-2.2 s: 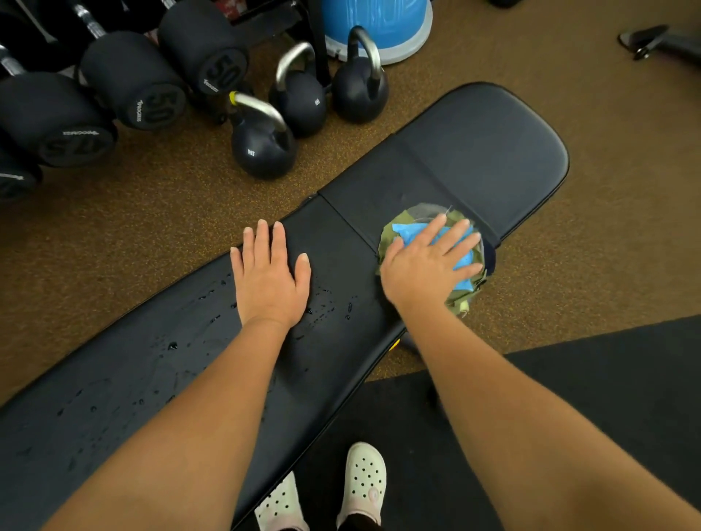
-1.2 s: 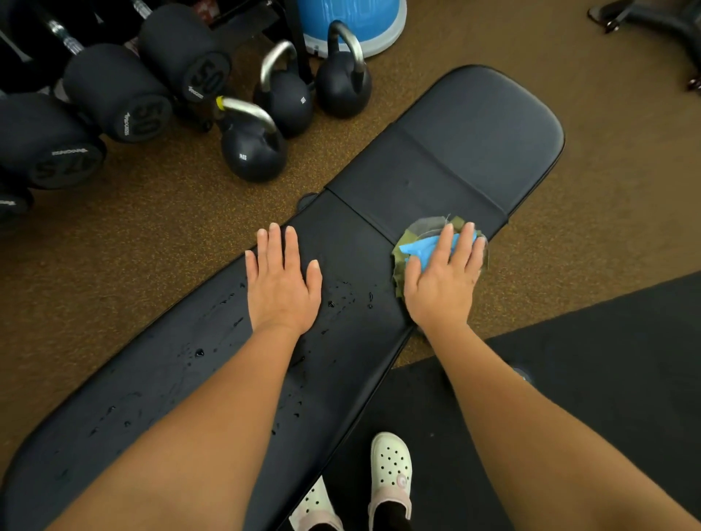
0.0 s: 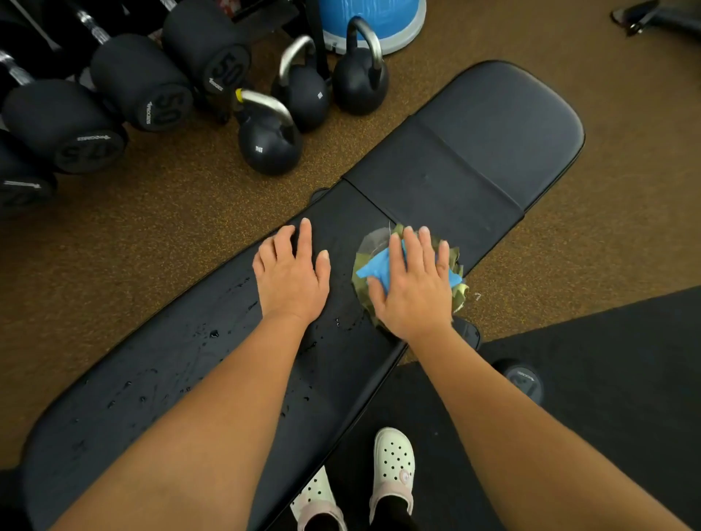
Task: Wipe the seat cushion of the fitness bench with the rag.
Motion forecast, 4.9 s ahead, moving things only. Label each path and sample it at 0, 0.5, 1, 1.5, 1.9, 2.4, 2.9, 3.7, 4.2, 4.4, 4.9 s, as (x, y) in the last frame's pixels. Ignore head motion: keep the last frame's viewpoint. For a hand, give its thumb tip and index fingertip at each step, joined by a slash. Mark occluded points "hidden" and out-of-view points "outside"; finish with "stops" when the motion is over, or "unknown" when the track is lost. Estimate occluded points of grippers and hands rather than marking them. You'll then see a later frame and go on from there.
blue and camouflage rag: (407, 277) (389, 287) (371, 300) (376, 314) (368, 317) (370, 297) (368, 263) (330, 265) (326, 237) (312, 240) (323, 241)
left hand: (320, 254)/(300, 225) (309, 267)/(289, 232) (304, 266)/(289, 233) (304, 266)/(288, 233) (302, 266)/(270, 236) (291, 274)/(269, 241) (281, 274)/(251, 244) (270, 276)/(250, 247) stops
right hand: (376, 275)/(403, 239) (351, 287)/(379, 249) (333, 313)/(346, 271) (342, 332)/(345, 288) (332, 337)/(336, 291) (336, 320)/(336, 271) (336, 281)/(331, 238) (302, 282)/(306, 251) (298, 252)/(293, 217) (283, 259)/(280, 221) (296, 261)/(283, 232)

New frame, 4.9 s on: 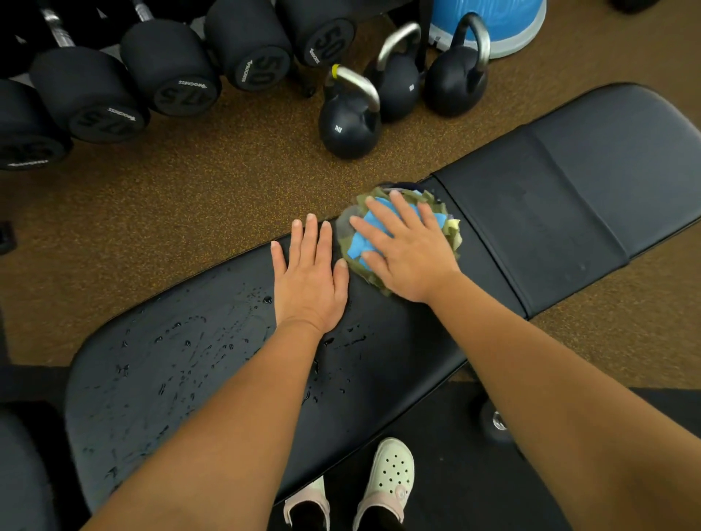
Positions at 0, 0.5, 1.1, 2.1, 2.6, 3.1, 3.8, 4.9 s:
blue and camouflage rag: (399, 235) (407, 223) (368, 223) (373, 250) (360, 273) (337, 274) (287, 283) (285, 291)
left hand: (339, 257)/(322, 223) (340, 259)/(323, 225) (335, 259)/(304, 224) (303, 273)/(291, 237) (329, 262)/(315, 226) (374, 298)/(372, 251) (321, 287)/(303, 252) (314, 316)/(326, 278)
right hand: (366, 249)/(359, 216) (374, 230)/(375, 200) (320, 214)/(335, 207) (344, 272)/(335, 237) (358, 250)/(334, 219) (368, 288)/(367, 264) (329, 319)/(363, 275) (339, 314)/(362, 274)

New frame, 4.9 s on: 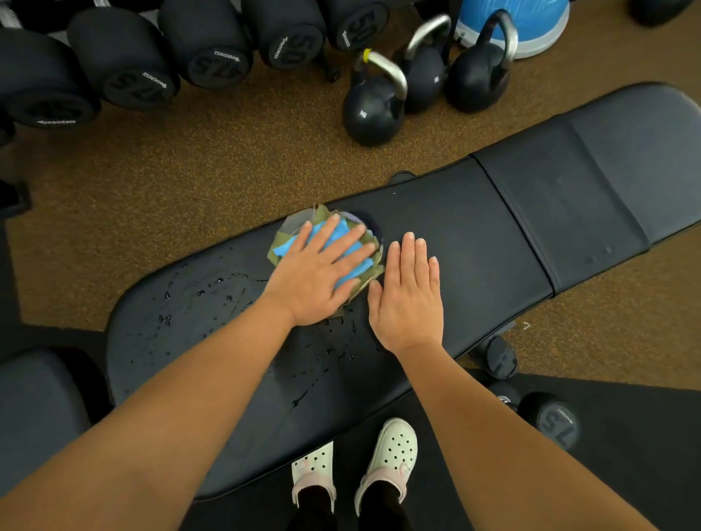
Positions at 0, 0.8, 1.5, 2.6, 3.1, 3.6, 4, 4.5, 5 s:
blue and camouflage rag: (325, 254) (300, 278) (270, 246) (259, 267) (284, 262) (307, 246) (259, 263) (290, 266) (340, 287)
left hand: (353, 279)/(364, 246) (332, 293)/(330, 255) (303, 240)/(280, 208) (296, 265)/(269, 234) (316, 264)/(295, 229) (337, 245)/(323, 210) (295, 258)/(269, 225) (322, 260)/(291, 231) (334, 288)/(343, 248)

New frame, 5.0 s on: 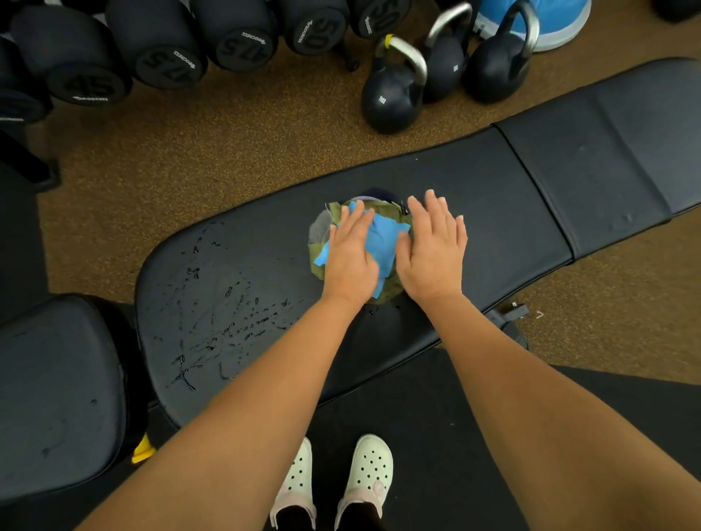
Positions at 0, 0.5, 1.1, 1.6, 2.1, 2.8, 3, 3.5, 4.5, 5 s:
blue and camouflage rag: (361, 246) (394, 257) (414, 264) (424, 263) (395, 263) (433, 277) (371, 292) (376, 289) (412, 287) (421, 294)
left hand: (356, 246)/(366, 209) (313, 266)/(300, 240) (302, 280)/(285, 252) stops
right hand: (407, 230)/(413, 200) (362, 258)/(395, 226) (379, 263)/(406, 231) (384, 262)/(402, 228) (356, 273)/(366, 230) (402, 259)/(446, 240) (329, 291)/(357, 252) (337, 294)/(358, 253) (379, 277)/(416, 251) (393, 280)/(433, 261)

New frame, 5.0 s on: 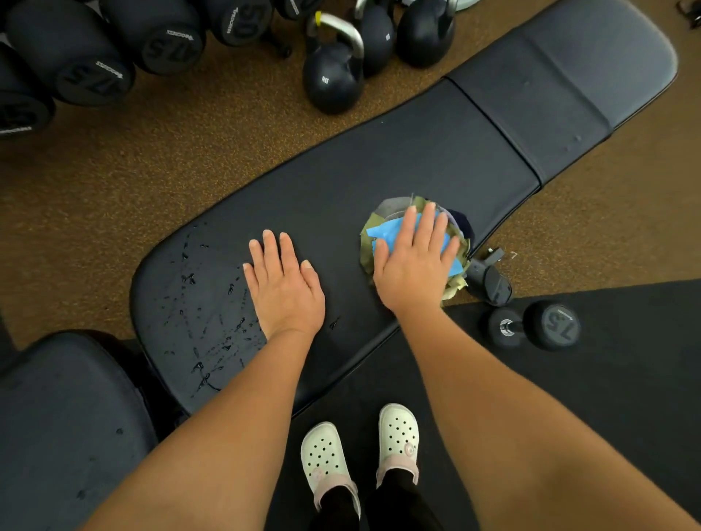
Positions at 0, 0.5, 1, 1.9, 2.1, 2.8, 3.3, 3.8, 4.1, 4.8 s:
blue and camouflage rag: (416, 247) (432, 250) (443, 246) (353, 313) (373, 294) (345, 324) (337, 331) (325, 322) (308, 335) (307, 278)
left hand: (301, 264)/(278, 237) (301, 265)/(278, 237) (299, 265)/(277, 237) (286, 286)/(276, 254) (284, 286)/(276, 254) (278, 287)/(273, 255) (260, 309)/(259, 275) (248, 311)/(252, 280) (243, 310)/(245, 278) (234, 310)/(228, 279)
right hand: (388, 240)/(420, 214) (405, 238)/(446, 225) (420, 236)/(465, 226) (315, 330)/(325, 284) (338, 307)/(348, 263) (304, 348)/(310, 301) (303, 360)/(299, 310) (292, 341)/(294, 294) (271, 364)/(266, 317) (267, 290)/(280, 246)

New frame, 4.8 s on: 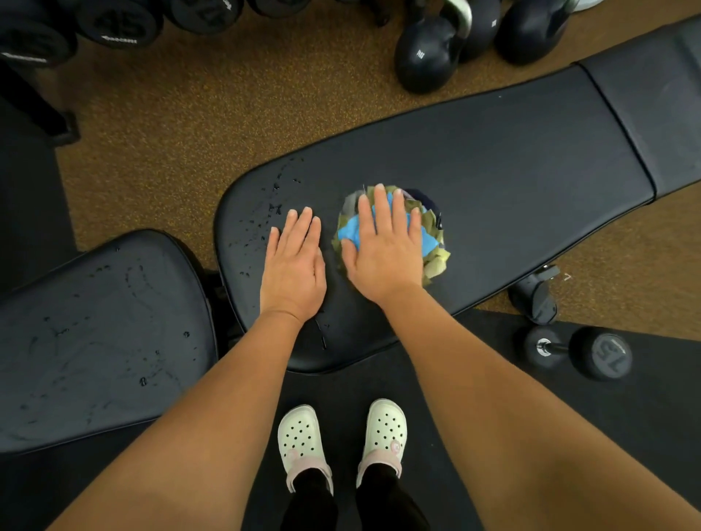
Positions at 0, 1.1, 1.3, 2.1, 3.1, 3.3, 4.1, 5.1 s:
blue and camouflage rag: (390, 235) (357, 299) (370, 279) (364, 329) (390, 262) (369, 275) (352, 239) (354, 201)
left hand: (315, 248)/(313, 218) (302, 251)/(301, 218) (303, 251)/(300, 218) (295, 265)/(292, 233) (296, 266)/(292, 232) (294, 264)/(286, 230) (295, 266)/(278, 233) (293, 264)/(261, 232)
right hand: (350, 236)/(370, 197) (319, 320)/(321, 272) (335, 299)/(337, 253) (349, 369)/(328, 325) (352, 266)/(369, 227) (338, 296)/(338, 252) (321, 260)/(317, 219) (321, 210)/(326, 171)

